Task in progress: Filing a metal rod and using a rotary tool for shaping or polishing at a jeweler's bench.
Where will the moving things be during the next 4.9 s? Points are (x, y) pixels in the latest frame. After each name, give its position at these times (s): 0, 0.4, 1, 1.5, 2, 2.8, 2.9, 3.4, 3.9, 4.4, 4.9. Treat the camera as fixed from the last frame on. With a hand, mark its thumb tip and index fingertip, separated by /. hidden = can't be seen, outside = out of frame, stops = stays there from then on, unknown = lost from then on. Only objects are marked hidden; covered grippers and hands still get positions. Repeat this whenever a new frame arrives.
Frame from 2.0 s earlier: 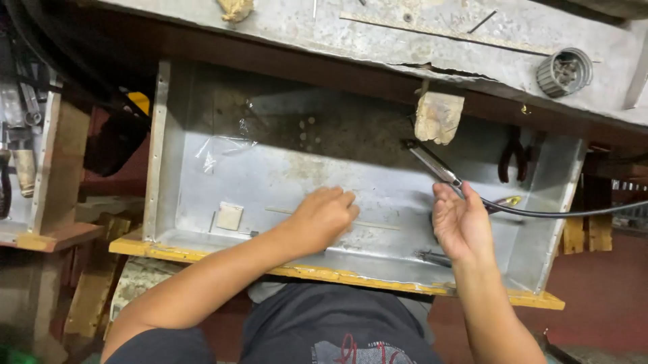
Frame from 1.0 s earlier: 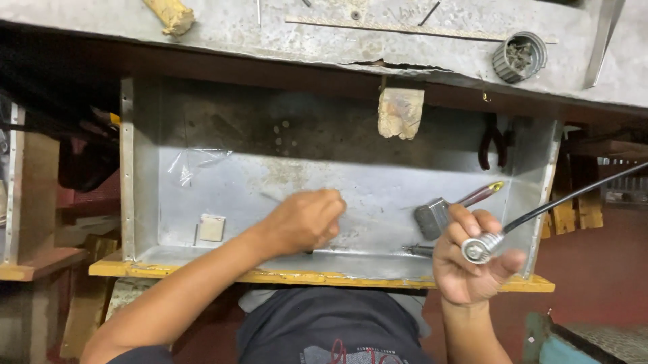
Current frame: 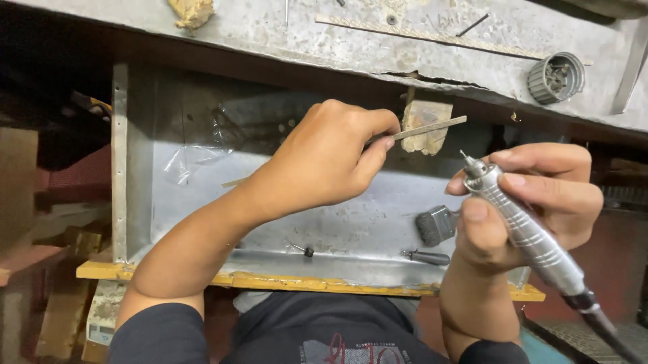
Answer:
thin flat metal rod: (410, 132) (416, 128) (421, 124) stops
silver rotary tool handpiece with black flexible shaft: (526, 232) (458, 208) (446, 197) stops
left hand: (383, 141)/(384, 149) (392, 135)/(389, 150) (393, 136)/(376, 155) (388, 144)/(378, 154) (380, 148)/(380, 154) (377, 157)/(389, 145) (377, 156)/(392, 140) (382, 157)/(389, 148) (381, 156)/(389, 146) (378, 154)/(395, 136) (377, 156)/(387, 150)
right hand: (476, 198)/(513, 181) (421, 178)/(460, 168) (411, 171)/(449, 160) (409, 169)/(446, 157) (408, 167)/(443, 159) (408, 157)/(440, 159) (408, 157)/(440, 159) (407, 163)/(442, 160) (411, 157)/(441, 159) (409, 157)/(441, 159) (409, 167)/(445, 160)

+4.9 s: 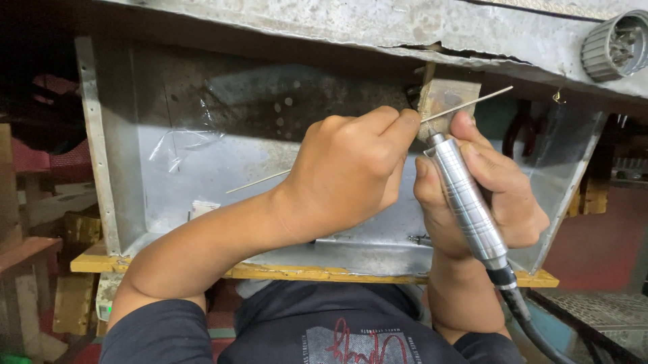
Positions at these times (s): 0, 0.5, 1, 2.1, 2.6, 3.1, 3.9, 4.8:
left hand: (386, 147)/(397, 141) (385, 147)/(396, 144) (384, 146)/(408, 123) (388, 150)/(407, 130) (392, 148)/(409, 127) (389, 151)/(410, 126) (407, 130)/(395, 154) (384, 136)/(391, 138)
right hand: (423, 165)/(468, 156) (424, 156)/(465, 156) (428, 146)/(462, 158) (432, 143)/(466, 157) (428, 146)/(468, 155) (424, 155)/(466, 157) (428, 166)/(475, 158) (432, 176)/(479, 160)

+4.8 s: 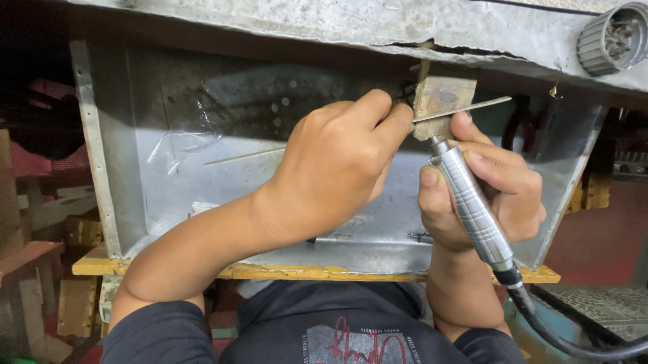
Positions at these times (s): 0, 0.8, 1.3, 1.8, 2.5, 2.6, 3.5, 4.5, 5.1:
silver rotary tool handpiece with black flexible shaft: (474, 205) (462, 201) (460, 200) (462, 200) (465, 199) (465, 199) (472, 208) (540, 210) (545, 214)
left hand: (379, 135)/(386, 137) (402, 134)/(377, 151) (392, 139)/(385, 147) (387, 149)/(397, 133) (387, 140)/(394, 138) (386, 140)/(396, 135) (370, 150)/(397, 122) (387, 140)/(397, 130) (400, 128)/(358, 150)
right hand: (427, 175)/(474, 158) (418, 165)/(466, 156) (417, 167)/(466, 154) (420, 150)/(463, 156) (421, 157)/(467, 156) (423, 154)/(466, 156) (427, 175)/(472, 164) (500, 164)/(531, 165) (506, 165)/(539, 169)

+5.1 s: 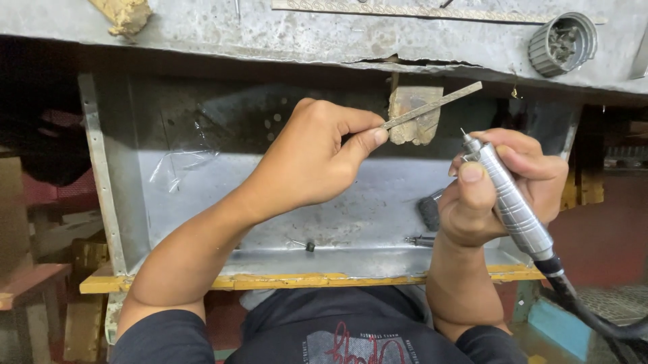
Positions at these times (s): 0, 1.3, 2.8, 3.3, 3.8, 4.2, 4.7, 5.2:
silver rotary tool handpiece with black flexible shaft: (513, 202) (534, 197) (604, 205) (435, 199) (437, 195) stops
left hand: (378, 133)/(340, 154) (375, 136)/(358, 157) (377, 133)/(355, 158) (367, 146)/(360, 154) (369, 146)/(362, 152) (369, 145)/(362, 151) (362, 149)/(369, 145) (363, 151)/(371, 142)
right hand: (474, 160)/(506, 162) (503, 159)/(528, 152) (530, 198)/(604, 140) (392, 166)/(432, 158) (398, 162)/(436, 153) (396, 160)/(437, 152) (395, 151)/(436, 151) (393, 152)/(434, 153)

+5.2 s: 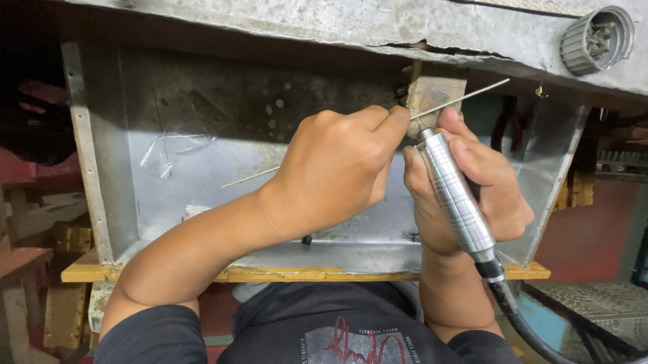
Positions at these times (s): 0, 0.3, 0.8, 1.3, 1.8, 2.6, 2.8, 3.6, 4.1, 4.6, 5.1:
left hand: (376, 145)/(386, 136) (382, 143)/(387, 140) (379, 142)/(385, 141) (380, 144)/(393, 128) (378, 146)/(394, 125) (379, 143)/(385, 140) (380, 146)/(391, 132) (378, 141)/(384, 143) (381, 146)/(394, 130) (381, 145)/(401, 115) (383, 146)/(396, 127)
right hand: (410, 148)/(456, 152) (417, 140)/(460, 152) (419, 138)/(460, 151) (412, 143)/(458, 150) (410, 143)/(458, 151) (415, 140)/(458, 153) (408, 145)/(458, 152) (415, 145)/(462, 151) (410, 147)/(462, 149) (409, 141)/(459, 150) (411, 146)/(460, 150)

